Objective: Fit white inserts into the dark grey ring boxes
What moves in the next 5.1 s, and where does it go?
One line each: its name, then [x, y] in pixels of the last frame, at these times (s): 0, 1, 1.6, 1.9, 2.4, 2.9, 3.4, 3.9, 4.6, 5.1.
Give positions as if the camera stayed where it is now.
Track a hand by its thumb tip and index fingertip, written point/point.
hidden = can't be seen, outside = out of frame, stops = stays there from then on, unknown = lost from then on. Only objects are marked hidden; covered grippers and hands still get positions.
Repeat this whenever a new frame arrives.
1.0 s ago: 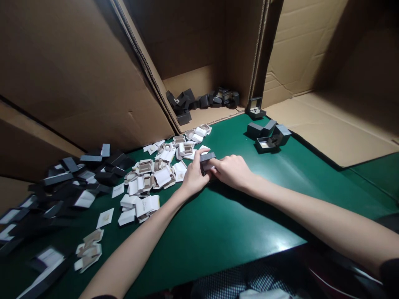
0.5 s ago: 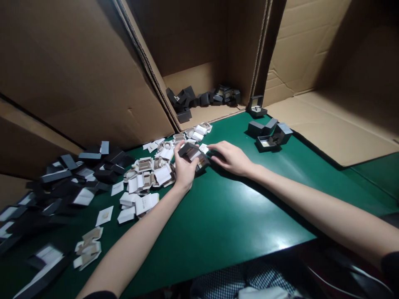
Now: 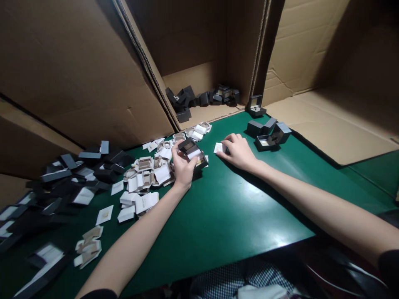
dark grey ring box: [193, 155] [213, 155] [216, 157] [217, 159] [217, 162] [216, 173] [218, 173] [217, 173] [238, 213] [245, 220]
white square lid insert: [219, 149] [218, 139] [213, 149] [215, 154] [215, 154] [214, 161] [213, 162] [212, 163] hidden hidden
left hand: [200, 156]/[183, 141] [208, 158]/[214, 148] [209, 156]/[214, 147] [210, 156]/[214, 148] [211, 159]/[215, 148] [212, 160]/[212, 160] [211, 161]/[211, 160] [214, 164]/[211, 161] [237, 210]/[246, 198] [249, 216]/[255, 203]
right hand: [218, 152]/[222, 148] [220, 142]/[220, 128] [219, 147]/[215, 143] [215, 151]/[210, 149] [216, 152]/[210, 147] [213, 158]/[209, 157] [219, 158]/[211, 158] [216, 165]/[210, 158] [199, 185]/[185, 169] [198, 170]/[197, 168]

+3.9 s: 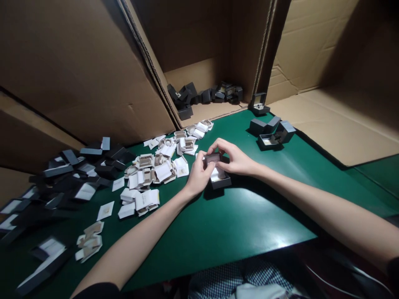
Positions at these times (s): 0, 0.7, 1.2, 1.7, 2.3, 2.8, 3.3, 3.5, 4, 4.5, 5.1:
dark grey ring box: [218, 172] [238, 212] [246, 219] [238, 203] [236, 200] [241, 201] [240, 200] [240, 200] [215, 170] [202, 156] [199, 152]
white square card with glue spot: hidden [201, 156] [204, 160] [210, 155] [209, 154] [224, 150] stops
white folded ring insert: hidden hidden hidden hidden hidden [191, 152] [183, 152] [193, 150] [207, 147] [209, 143] [206, 151]
left hand: [215, 163]/[212, 160] [237, 210]/[247, 198] [249, 215]/[256, 202] [236, 195]/[244, 186] [232, 190]/[242, 183] [238, 191]/[246, 184] [238, 190]/[245, 184] [240, 191]/[245, 185] [215, 160]/[221, 157] [200, 150]/[207, 146] [199, 145]/[200, 141]
right hand: [217, 164]/[211, 156] [199, 183]/[185, 167] [199, 169]/[198, 167] [209, 160]/[208, 157] [215, 146]/[210, 147] [194, 157]/[192, 147] [197, 154]/[182, 151] [194, 157]/[191, 155] [205, 146]/[204, 143] [207, 146]/[209, 143] [209, 159]/[213, 151]

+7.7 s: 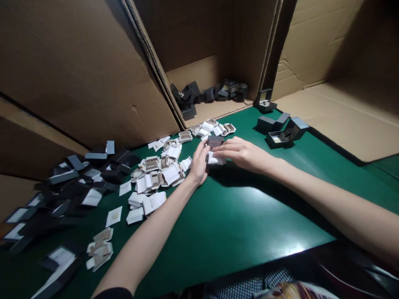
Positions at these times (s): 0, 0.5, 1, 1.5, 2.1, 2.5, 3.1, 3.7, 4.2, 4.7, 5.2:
left hand: [210, 146]/[211, 139] [213, 149]/[218, 144] unknown
right hand: [226, 154]/[214, 157] [225, 164]/[216, 166] [223, 166]/[213, 166] [222, 165]/[214, 166] [221, 161]/[216, 153] [218, 164]/[216, 160] [222, 161]/[217, 160] [224, 157]/[224, 154] [220, 158]/[219, 158] [219, 159]/[217, 161] [221, 153]/[220, 156]

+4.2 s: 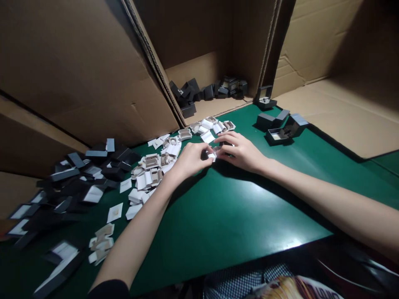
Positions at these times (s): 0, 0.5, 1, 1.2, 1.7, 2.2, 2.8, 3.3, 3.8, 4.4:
dark grey ring box: [211, 153] [213, 152] [216, 144] [216, 144] [217, 147] [217, 149] [217, 147] [217, 148] [217, 149] [218, 153]
white folded ring insert: [212, 155] [214, 153] [216, 151] [216, 151] [218, 154] [219, 155] [223, 155] [221, 154] [220, 154] [220, 157]
left hand: [211, 158]/[214, 156] [210, 159]/[213, 158] [217, 158]/[214, 158] [221, 159]/[217, 161] [224, 159]/[215, 151] [225, 160]/[216, 154] [225, 159]/[225, 155] [224, 166]/[225, 154] [221, 172]/[228, 159] [260, 248]/[275, 223]
right hand: [219, 155]/[218, 156] [217, 156]/[216, 158] [220, 150]/[219, 153] [222, 148]/[222, 149] [221, 150]/[221, 149] [222, 145]/[223, 151] [222, 147]/[223, 148] [237, 152]/[223, 156] [235, 143]/[227, 144] [242, 138]/[237, 135]

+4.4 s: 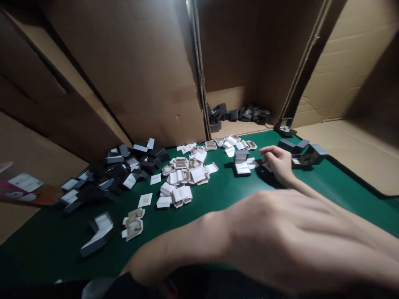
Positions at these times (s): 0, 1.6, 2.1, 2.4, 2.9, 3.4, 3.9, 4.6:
dark grey ring box: [242, 164] [166, 141] hidden hidden hidden hidden hidden hidden
white square lid insert: [241, 157] [167, 136] hidden hidden hidden hidden hidden hidden
white folded ring insert: [243, 168] [163, 145] hidden hidden hidden hidden hidden hidden
dark grey ring box: [293, 147] [293, 147] [293, 147] [293, 147] [287, 145] [244, 156] [226, 163] [233, 161]
right hand: [266, 154]/[261, 151] [166, 136]/[170, 135] [174, 150]/[175, 149] [242, 153]/[240, 152] [281, 148]/[282, 140] [251, 161]/[244, 160] [257, 158]/[249, 158] [255, 156]/[250, 150]

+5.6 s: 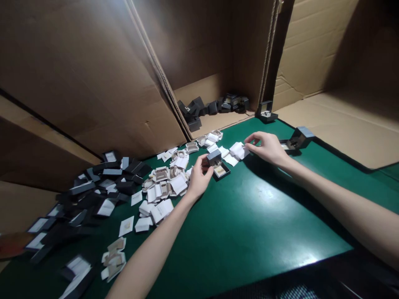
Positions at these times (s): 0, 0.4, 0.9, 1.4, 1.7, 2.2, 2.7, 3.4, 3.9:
white creased flat insert: [231, 159] [231, 159] [231, 159] [230, 160] [230, 157] [226, 158] [230, 160] [224, 163] [222, 171]
dark grey ring box: [218, 164] [217, 164] [217, 164] [216, 165] [217, 165] [216, 165] [219, 167] [222, 168] [225, 172]
white folded ring insert: [239, 150] [238, 154] [242, 144] [245, 140] stops
left hand: [213, 167]/[210, 156] [213, 167]/[211, 155] [213, 165]/[210, 156] [211, 164]/[209, 156] [211, 164]/[210, 156] [212, 164]/[211, 156] [214, 164]/[212, 156] [216, 165]/[214, 156] [219, 168]/[218, 158]
right hand: [245, 145]/[244, 145] [246, 156]/[238, 151] [245, 148]/[241, 144] [234, 163]/[230, 161] [235, 154]/[228, 150] [232, 158]/[231, 160] [233, 155]/[238, 163] [230, 162]/[227, 159] [226, 169]/[221, 169]

